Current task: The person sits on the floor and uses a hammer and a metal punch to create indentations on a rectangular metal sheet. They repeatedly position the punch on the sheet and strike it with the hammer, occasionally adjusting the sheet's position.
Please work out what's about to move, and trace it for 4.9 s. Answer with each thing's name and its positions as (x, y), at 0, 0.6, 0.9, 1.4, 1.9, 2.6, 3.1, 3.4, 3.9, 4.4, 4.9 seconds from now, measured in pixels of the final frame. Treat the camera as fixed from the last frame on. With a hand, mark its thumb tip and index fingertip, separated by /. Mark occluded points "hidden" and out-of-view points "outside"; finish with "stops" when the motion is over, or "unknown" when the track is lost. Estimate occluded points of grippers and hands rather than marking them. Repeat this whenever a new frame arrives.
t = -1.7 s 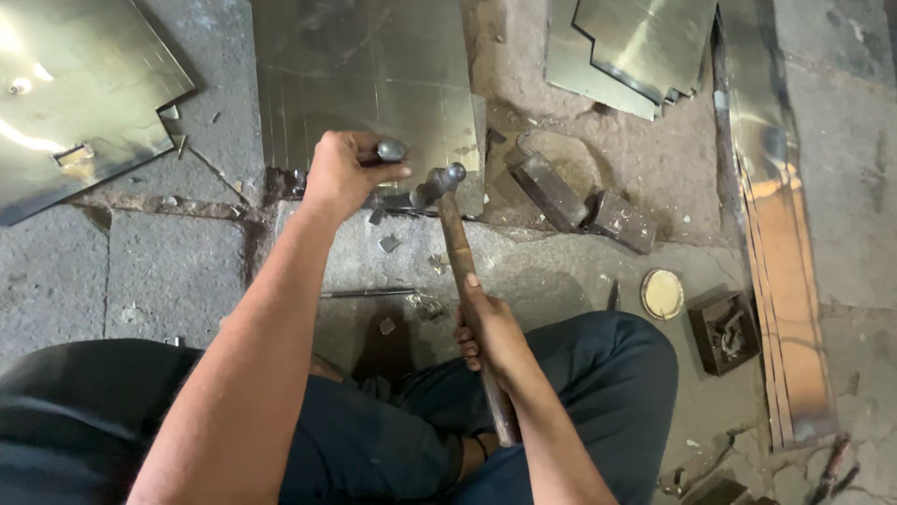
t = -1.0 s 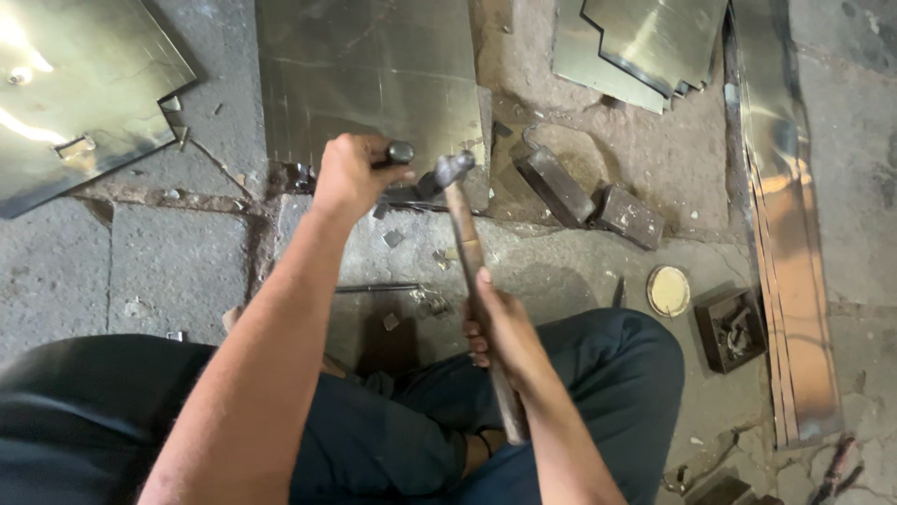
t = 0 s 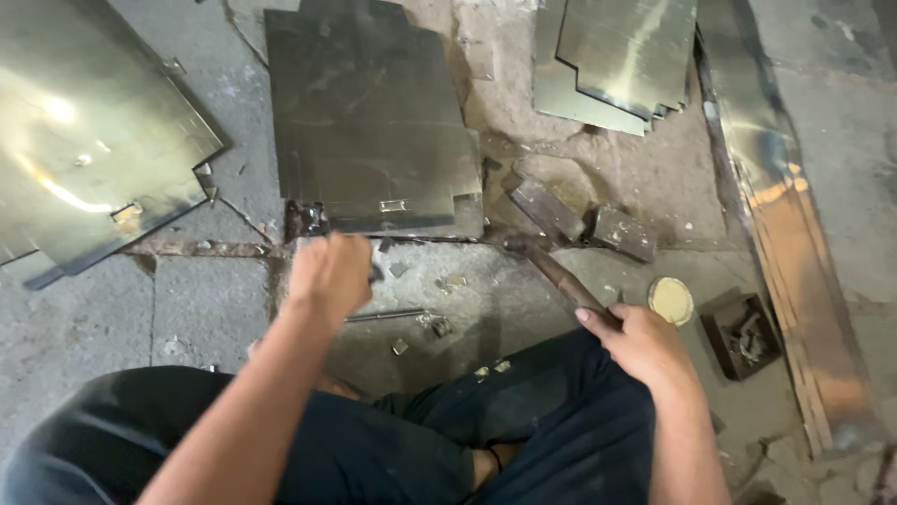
ball-peen hammer with wooden handle: (589, 303) (555, 321) (555, 321) (555, 321) (555, 321) (555, 321) (555, 321) (555, 321) (528, 304) (521, 236) (473, 243)
flat steel chisel: (370, 269) (359, 295) (359, 295) (359, 295) (359, 295) (359, 295) (359, 295) (359, 295) hidden hidden hidden
notched metal sheet with slot: (370, 115) (371, 122) (372, 124) (370, 126) (372, 121) (377, 96) (432, 39) (352, 96) (338, 118) (364, 121) (362, 114)
left hand: (361, 276)/(354, 264) (368, 225)/(382, 242) (346, 225)/(371, 229) (362, 242)/(374, 259) (389, 228)/(378, 203) (367, 185)/(351, 167) (295, 134)/(264, 112) (223, 111)/(231, 131) (392, 263)/(375, 211) (404, 302)/(393, 229) (393, 292)/(394, 223)
right hand: (578, 313)/(605, 328) (430, 222)/(427, 226) (424, 235)/(424, 236) (424, 234)/(422, 237) (422, 229)/(422, 241) (416, 262)/(418, 210) (435, 109)/(441, 107) (370, 189)/(351, 159) (467, 307)/(501, 231) (521, 258)/(521, 280) (474, 251)/(489, 287)

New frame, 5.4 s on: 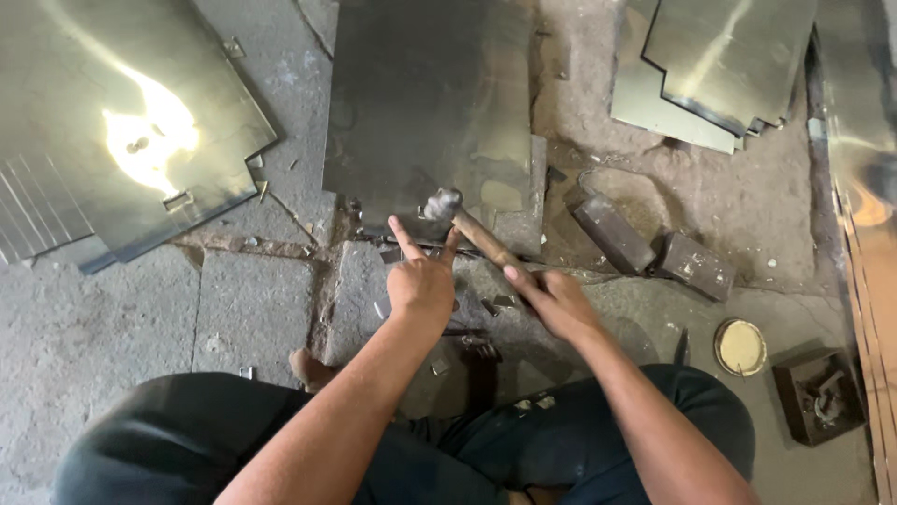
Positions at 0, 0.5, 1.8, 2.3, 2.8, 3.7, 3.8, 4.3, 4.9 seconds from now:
ball-peen hammer with wooden handle: (516, 269) (506, 259) (522, 263) (668, 298) (665, 328) stops
thin pointed metal punch: (454, 332) (454, 332) (454, 332) (454, 332) (454, 332) (454, 332) (454, 332) (444, 321) (433, 308)
notched metal sheet with slot: (430, 101) (430, 101) (430, 101) (430, 101) (447, 103) (413, 92) (412, 98) (440, 134) (423, 145)
left hand: (434, 290)/(451, 223) (431, 287)/(451, 223) (450, 310)/(453, 228) (452, 268)/(444, 197) (459, 241)/(440, 211) (413, 170)/(420, 172) (418, 174)/(425, 170) (441, 239)/(436, 239) (422, 321)/(425, 306)
right hand: (513, 270)/(530, 307) (506, 262)/(520, 294) (521, 264)/(532, 297) (650, 301)/(672, 328) (474, 315)/(497, 312) (446, 212)/(451, 204) (451, 210)/(459, 207) (491, 323)/(503, 302) (501, 306)/(513, 288)

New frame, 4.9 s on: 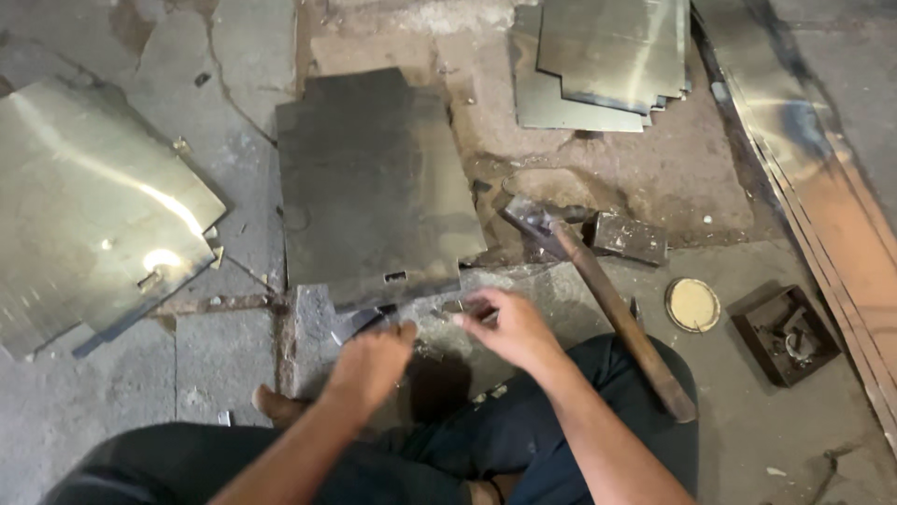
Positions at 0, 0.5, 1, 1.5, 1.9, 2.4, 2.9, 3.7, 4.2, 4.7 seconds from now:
ball-peen hammer with wooden handle: (617, 311) (617, 311) (617, 311) (617, 311) (619, 308) (615, 299) (435, 256) (540, 235) (604, 277) (628, 311)
thin pointed metal punch: (399, 341) (413, 283) (375, 179) (373, 185) (372, 185) (378, 188) (382, 197) (378, 202) (310, 124) outside
notched metal sheet with slot: (373, 189) (373, 189) (373, 189) (373, 189) (373, 189) (373, 189) (373, 189) (373, 189) (373, 195) (298, 36)
left hand: (398, 357)/(400, 341) (412, 301)/(389, 259) (376, 189)/(371, 182) (378, 191)/(371, 186) (377, 190)/(373, 188) (379, 192)/(376, 191) (387, 202)/(384, 192) (370, 205)/(364, 200) (411, 302)/(400, 252) outside
right hand: (458, 325)/(471, 305) (479, 307)/(489, 293) (494, 301)/(503, 294) (497, 296)/(507, 289) (552, 274)/(578, 255) (594, 288)/(599, 310) (429, 246)/(442, 277) (526, 227)/(535, 264) (580, 253)/(606, 246) (392, 275)/(399, 262)

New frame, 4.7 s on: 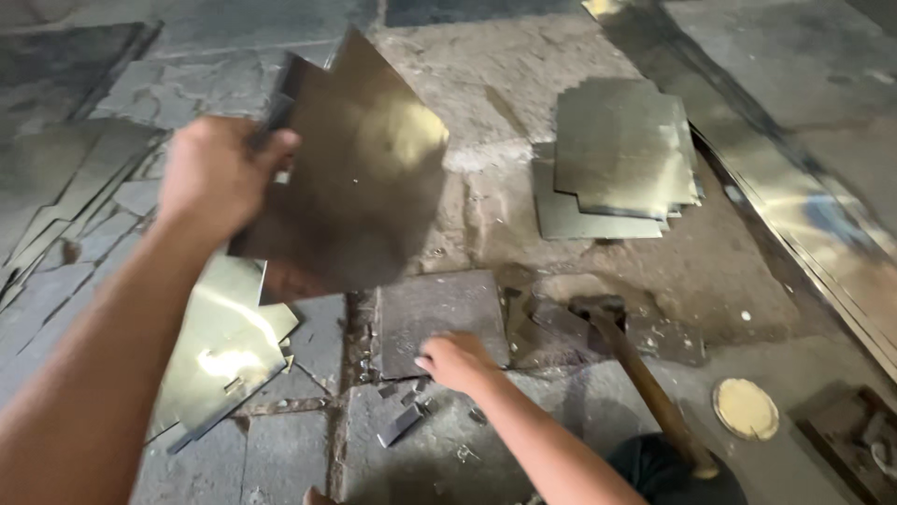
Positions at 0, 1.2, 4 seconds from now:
ball-peen hammer with wooden handle: (649, 386) (438, 323) (581, 377)
thin pointed metal punch: (264, 133) (320, 352) hidden
notched metal sheet with slot: (350, 175) (399, 290) (198, 317)
left hand: (299, 143)/(283, 161) (355, 352)/(331, 369) (456, 392)/(450, 398)
right hand: (423, 358)/(429, 346) (450, 332)/(465, 358) (637, 164)/(642, 162)

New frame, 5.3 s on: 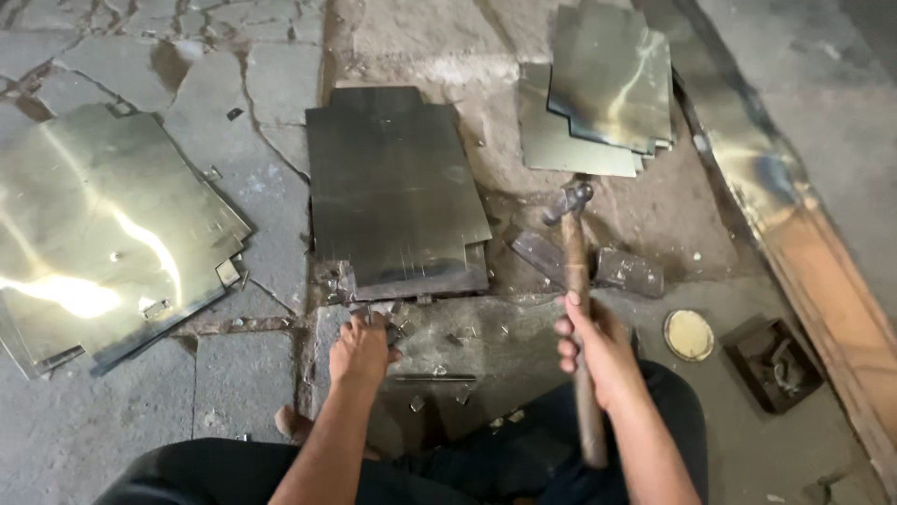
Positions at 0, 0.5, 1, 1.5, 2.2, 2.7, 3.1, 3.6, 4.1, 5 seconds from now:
ball-peen hammer with wooden handle: (580, 309) (498, 353) (506, 354) (508, 349) (507, 346) (504, 348) (521, 232) (594, 241) (515, 368) (509, 370)
flat steel chisel: (381, 334) (354, 258) (383, 255) (383, 254) (386, 255) (391, 257) (396, 256) (403, 256) (393, 256) (402, 261)
left hand: (395, 354)/(373, 323) (358, 257)/(361, 258) (404, 265)/(397, 255) (402, 264)/(397, 254) (404, 265)/(399, 253) (408, 269)/(403, 256) (411, 268)/(405, 257) (416, 270)/(407, 257) (412, 263)/(403, 252) (417, 273)/(409, 257)
right hand: (571, 306)/(560, 319) (485, 330)/(488, 361) (487, 332)/(492, 363) (489, 330)/(493, 359) (487, 328)/(492, 359) (490, 326)/(490, 361) (519, 288)/(487, 308) (616, 244)/(559, 292) (502, 341)/(502, 380) (493, 342)/(498, 381)

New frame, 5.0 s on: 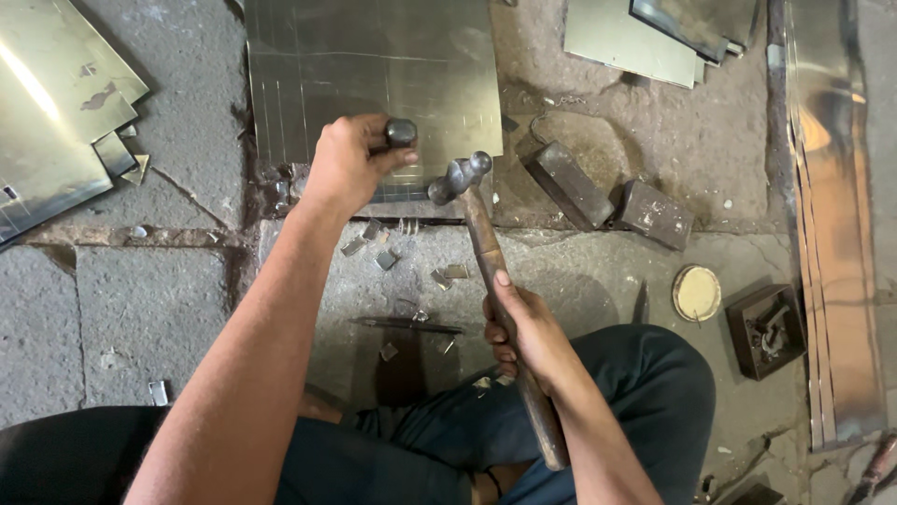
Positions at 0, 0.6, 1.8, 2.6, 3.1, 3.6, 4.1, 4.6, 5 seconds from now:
ball-peen hammer with wooden handle: (505, 302) (514, 299) (514, 294) (511, 290) (801, 220) (522, 313) (507, 297) (507, 295) (527, 288)
flat steel chisel: (394, 137) (403, 136) (427, 123) (423, 124) (430, 141) (444, 119) (437, 125) (434, 127) (430, 131)
left hand: (413, 159)/(404, 134) (418, 160)/(404, 136) (444, 147)/(430, 112) (440, 151)/(428, 118) (442, 169)/(429, 143) (453, 144)/(439, 106) (450, 149)/(437, 123) (447, 152)/(432, 121) (443, 161)/(430, 132)
right hand: (502, 273)/(494, 315) (519, 269)/(498, 315) (511, 267)/(501, 310) (511, 264)/(499, 307) (824, 268)/(672, 280) (523, 279)/(506, 322) (505, 270)/(495, 311) (509, 270)/(496, 312) (524, 269)/(513, 310)

